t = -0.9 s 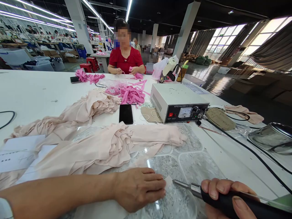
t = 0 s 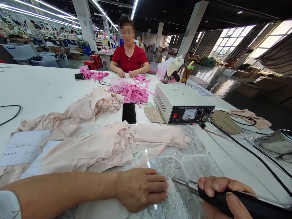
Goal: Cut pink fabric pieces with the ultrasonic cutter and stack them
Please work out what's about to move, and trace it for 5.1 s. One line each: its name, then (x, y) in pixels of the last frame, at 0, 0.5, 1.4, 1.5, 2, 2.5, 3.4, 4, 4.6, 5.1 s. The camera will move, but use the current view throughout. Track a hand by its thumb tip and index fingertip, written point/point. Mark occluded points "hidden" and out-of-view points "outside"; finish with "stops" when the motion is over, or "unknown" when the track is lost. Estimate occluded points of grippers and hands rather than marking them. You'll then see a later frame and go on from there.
black handheld ultrasonic cutter: (240, 204) (243, 209) (271, 218) (269, 218) (263, 215) (255, 214) outside (257, 218) outside outside
sheer pale pink fabric piece: (117, 206) (116, 207) (120, 202) (119, 202) (118, 203) (115, 204) (115, 208) (115, 208) (116, 209) (124, 203)
left hand: (159, 202)/(165, 195) (159, 202)/(165, 196) (155, 201)/(159, 196) (155, 201)/(157, 196) (152, 201)/(160, 192) (154, 200)/(159, 193) (155, 199)/(158, 193) (154, 199)/(158, 195) (147, 188)/(155, 188) (159, 193)/(163, 189)
right hand: (226, 190)/(232, 195) (232, 193)/(235, 202) (227, 188)/(230, 192) (226, 186)/(229, 192) (226, 186)/(228, 191) (220, 187)/(219, 193) (219, 192)/(220, 198) (211, 191)/(214, 195) (240, 203)/(234, 186) (237, 191)/(236, 182)

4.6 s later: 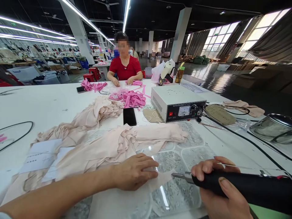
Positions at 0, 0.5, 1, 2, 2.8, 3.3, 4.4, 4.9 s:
black handheld ultrasonic cutter: (242, 187) (258, 180) (269, 176) (259, 167) (246, 178) (245, 180) (233, 185) (229, 189)
sheer pale pink fabric piece: (125, 198) (132, 193) (141, 177) (140, 174) (142, 179) (141, 181) (138, 186) (138, 186)
left hand: (150, 178)/(157, 178) (162, 181)/(166, 179) (162, 178)/(164, 176) (158, 179)/(161, 174) (157, 181)/(161, 176) (159, 179)/(162, 176) (158, 180)/(163, 182) (159, 180)/(163, 182)
right hand: (222, 174)/(218, 162) (221, 166)/(220, 159) (224, 162)/(223, 156) (221, 156)/(220, 151) (217, 166)/(215, 163) (213, 167)/(213, 165) (204, 171)/(202, 172) (201, 174)/(199, 174)

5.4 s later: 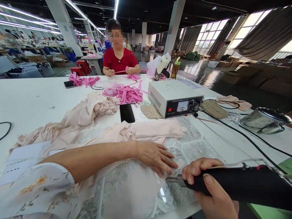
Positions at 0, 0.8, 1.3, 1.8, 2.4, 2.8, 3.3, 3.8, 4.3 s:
black handheld ultrasonic cutter: (240, 184) (267, 181) (281, 199) (287, 195) (285, 200) (278, 197) (276, 194) (268, 187) (264, 186)
sheer pale pink fabric piece: (141, 186) (151, 183) (158, 187) (164, 190) (165, 191) (165, 191) (167, 191) (167, 188) (169, 184)
left hand: (160, 178)/(166, 176) (158, 197)/(163, 177) (160, 199)/(168, 177) (165, 202)/(174, 183) (165, 200)/(174, 184) (166, 199)/(175, 184) (167, 198)/(176, 184) (174, 194)/(180, 181) (176, 178)/(188, 171)
right hand: (203, 170)/(205, 171) (232, 165)/(226, 157) (258, 187)/(250, 178) (259, 181)/(250, 171) (257, 184)/(247, 176) (254, 184)/(245, 175) (256, 182)/(244, 172) (240, 172)/(232, 165) (241, 174)/(230, 165)

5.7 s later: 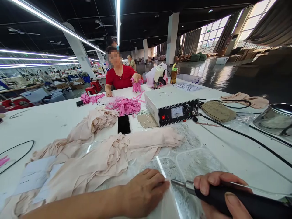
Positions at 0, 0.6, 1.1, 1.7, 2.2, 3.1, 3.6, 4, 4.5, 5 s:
black handheld ultrasonic cutter: (240, 202) (234, 198) (230, 195) (240, 195) outside (266, 210) (271, 210) (270, 207) (271, 208) (268, 208)
sheer pale pink fabric piece: (148, 204) (148, 204) (147, 205) (149, 203) (152, 205) (155, 204) (157, 205) (159, 207) (155, 203) (154, 203)
left hand: (162, 195)/(171, 186) (162, 194)/(171, 186) (162, 195)/(170, 186) (161, 195)/(171, 187) (161, 195)/(172, 190) (166, 205)/(176, 199) (170, 207)/(179, 204) (171, 212)/(179, 209) (167, 213)/(173, 207) outside/(175, 215)
right hand: (227, 189)/(224, 183) (215, 184)/(219, 185) (213, 181)/(214, 180) (212, 178)/(214, 179) (235, 196)/(227, 193) (223, 184)/(219, 181) (222, 181)/(219, 180) (221, 180)/(219, 179) (226, 183)/(221, 179) (223, 182)/(219, 178)

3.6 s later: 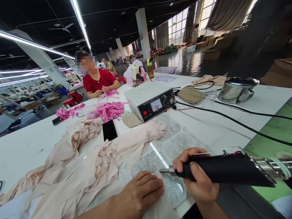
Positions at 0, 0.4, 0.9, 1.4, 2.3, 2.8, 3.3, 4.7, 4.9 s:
left hand: (158, 198)/(167, 191) (160, 201)/(168, 196) (159, 203)/(164, 196) (162, 209)/(167, 202) (160, 211)/(166, 201) (163, 209)/(167, 203) (163, 210)/(167, 202) (162, 213)/(168, 204) (161, 214)/(169, 202)
right hand: (191, 159)/(190, 158) (191, 159)/(190, 158) (193, 159)/(191, 157) (192, 159)/(190, 157) (196, 160)/(192, 157) (194, 161)/(189, 157) (199, 165)/(195, 161) (189, 161)/(188, 160) (188, 160)/(189, 158)

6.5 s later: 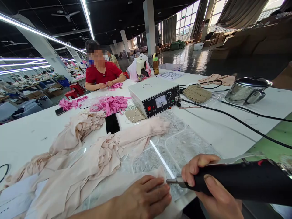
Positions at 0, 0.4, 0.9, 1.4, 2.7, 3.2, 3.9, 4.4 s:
black handheld ultrasonic cutter: (236, 180) (242, 180) (233, 163) (227, 160) (224, 181) (224, 180) (248, 188) (250, 190)
sheer pale pink fabric piece: (144, 190) (145, 190) (145, 181) (142, 183) (135, 194) (135, 192) (132, 180) (132, 179)
left hand: (165, 207)/(170, 198) (164, 205)/(171, 197) (158, 190)/(167, 184) (159, 197)/(167, 188) (162, 199)/(165, 194) (162, 198)/(165, 195) (154, 194)/(162, 187) (159, 193)/(165, 186)
right hand: (208, 170)/(202, 168) (211, 171)/(205, 169) (194, 154)/(193, 153) (191, 152)/(192, 152) (206, 170)/(203, 170) (201, 170)/(202, 170) (243, 180)/(222, 160) (236, 179)/(221, 170)

